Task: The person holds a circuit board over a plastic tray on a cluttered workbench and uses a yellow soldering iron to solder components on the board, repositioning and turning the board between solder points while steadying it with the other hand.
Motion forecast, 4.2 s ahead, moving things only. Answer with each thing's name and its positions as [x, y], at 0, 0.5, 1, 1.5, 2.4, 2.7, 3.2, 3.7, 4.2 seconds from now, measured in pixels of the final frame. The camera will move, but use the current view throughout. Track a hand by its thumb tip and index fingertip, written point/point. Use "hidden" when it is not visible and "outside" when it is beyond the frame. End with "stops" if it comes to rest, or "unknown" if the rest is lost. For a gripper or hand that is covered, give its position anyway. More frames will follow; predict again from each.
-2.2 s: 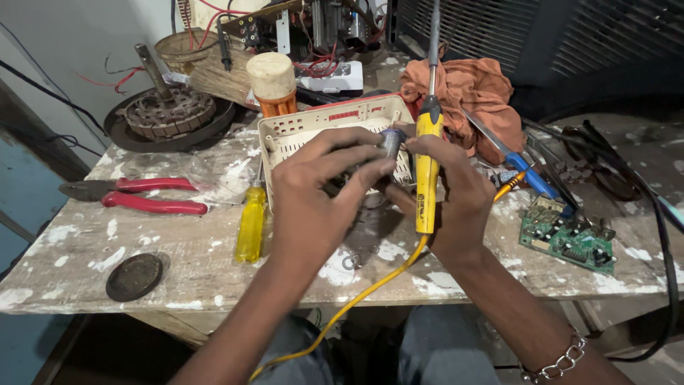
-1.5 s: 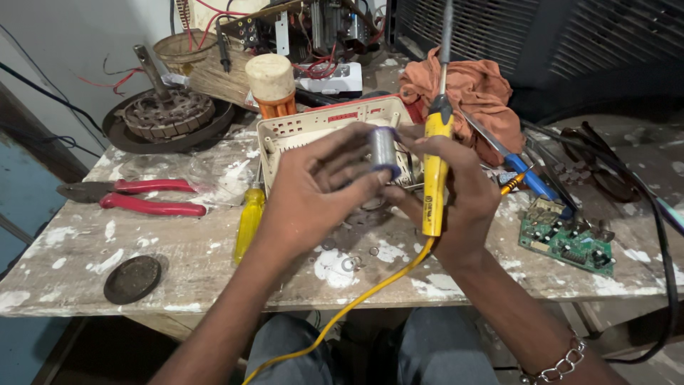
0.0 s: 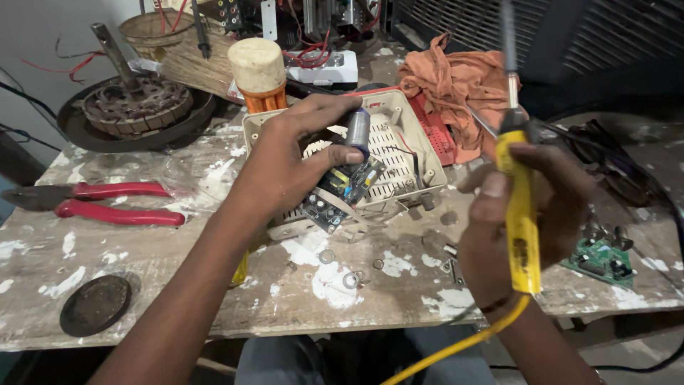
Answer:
yellow soldering iron: [514, 158] [503, 204] [488, 235] [501, 217] [459, 157] [443, 167] [433, 154] stops
left hand: [357, 161]/[359, 101] [359, 163]/[354, 98] [360, 165]/[345, 108] stops
right hand: [501, 172]/[528, 155] [515, 226]/[513, 207] [499, 250]/[489, 239] [521, 222]/[505, 217] [444, 183]/[443, 162] [433, 186]/[435, 164] [420, 183]/[424, 152] [418, 181]/[421, 150] [419, 177]/[423, 150]

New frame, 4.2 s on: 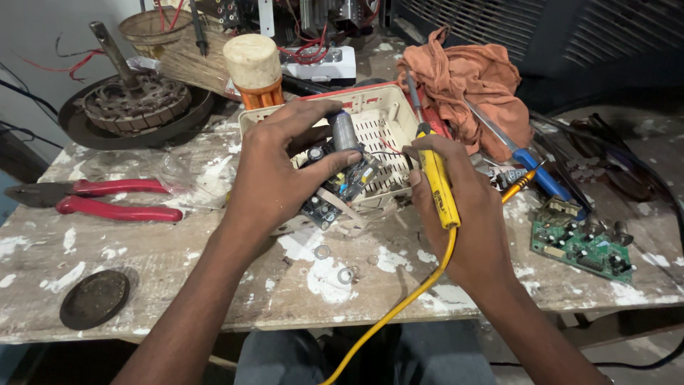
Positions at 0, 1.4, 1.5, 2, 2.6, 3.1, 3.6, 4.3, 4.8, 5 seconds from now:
yellow soldering iron: [429, 150] [463, 166] [458, 165] [471, 186] [458, 230] [458, 234] [457, 242] [460, 240] stops
right hand: [414, 172]/[418, 146] [460, 182]/[458, 163] [456, 181]/[455, 163] [482, 201]/[471, 187] [470, 255]/[453, 227] [476, 252]/[454, 230] [483, 257]/[454, 237] [496, 255]/[461, 240] [497, 252]/[461, 235] [499, 248]/[465, 234]

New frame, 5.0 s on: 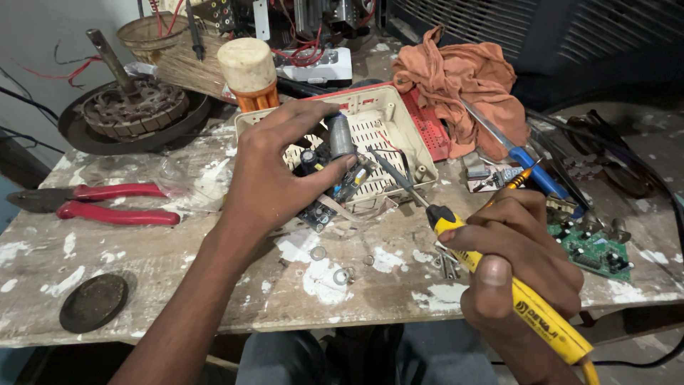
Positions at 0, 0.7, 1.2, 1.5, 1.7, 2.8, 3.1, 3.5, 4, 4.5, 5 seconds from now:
yellow soldering iron: [457, 235] [467, 213] [468, 213] [467, 216] [466, 216] [465, 220] [465, 220] [464, 221] [466, 224] [464, 224] [471, 226]
right hand: [492, 244]/[459, 231] [519, 220]/[473, 215] [523, 222]/[475, 217] [524, 224]/[474, 219] [523, 225]/[471, 222] [519, 227]/[471, 227] [518, 228]/[470, 222] [518, 229]/[474, 223] [517, 233]/[472, 228] [513, 232]/[469, 230] [520, 235]/[475, 231]

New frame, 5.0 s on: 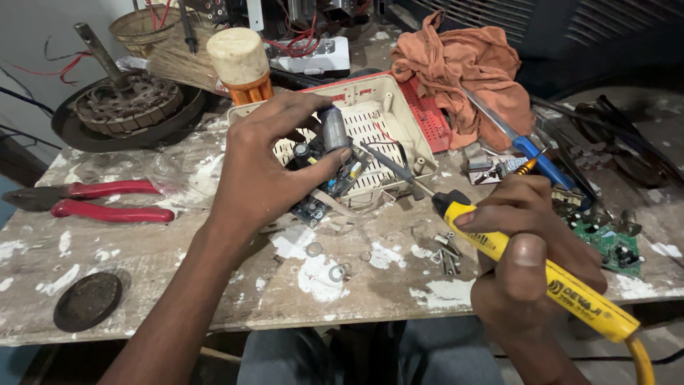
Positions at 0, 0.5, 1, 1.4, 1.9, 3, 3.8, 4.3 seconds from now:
yellow soldering iron: [468, 221] [481, 216] [484, 222] [478, 223] [479, 223] [477, 229] [470, 222] [470, 222]
right hand: [519, 230]/[473, 226] [544, 226]/[483, 214] [534, 235]/[480, 216] [531, 229]/[478, 214] [538, 230]/[482, 213] [530, 235]/[480, 219] [524, 228]/[474, 212] [522, 226]/[472, 212]

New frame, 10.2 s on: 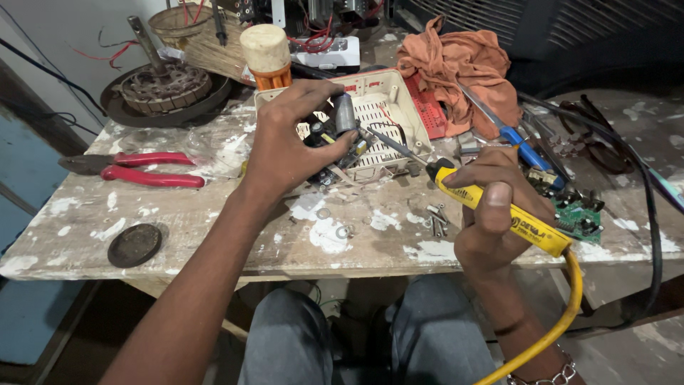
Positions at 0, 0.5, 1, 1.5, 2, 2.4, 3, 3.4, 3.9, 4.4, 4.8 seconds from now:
solder wire spool with blue ends: [344, 114] [344, 115] [345, 114] [346, 115] [346, 114] [346, 114] [345, 114] [345, 114] [345, 114] [347, 112] [317, 82]
left hand: [349, 137]/[339, 89] [348, 137]/[341, 88] [349, 138]/[342, 87] [348, 139]/[341, 90] [348, 140]/[342, 89] [349, 139]/[343, 89] [347, 138]/[341, 87] [347, 138]/[342, 87] [348, 140]/[341, 87] [349, 135]/[343, 83] [325, 105]/[308, 54]

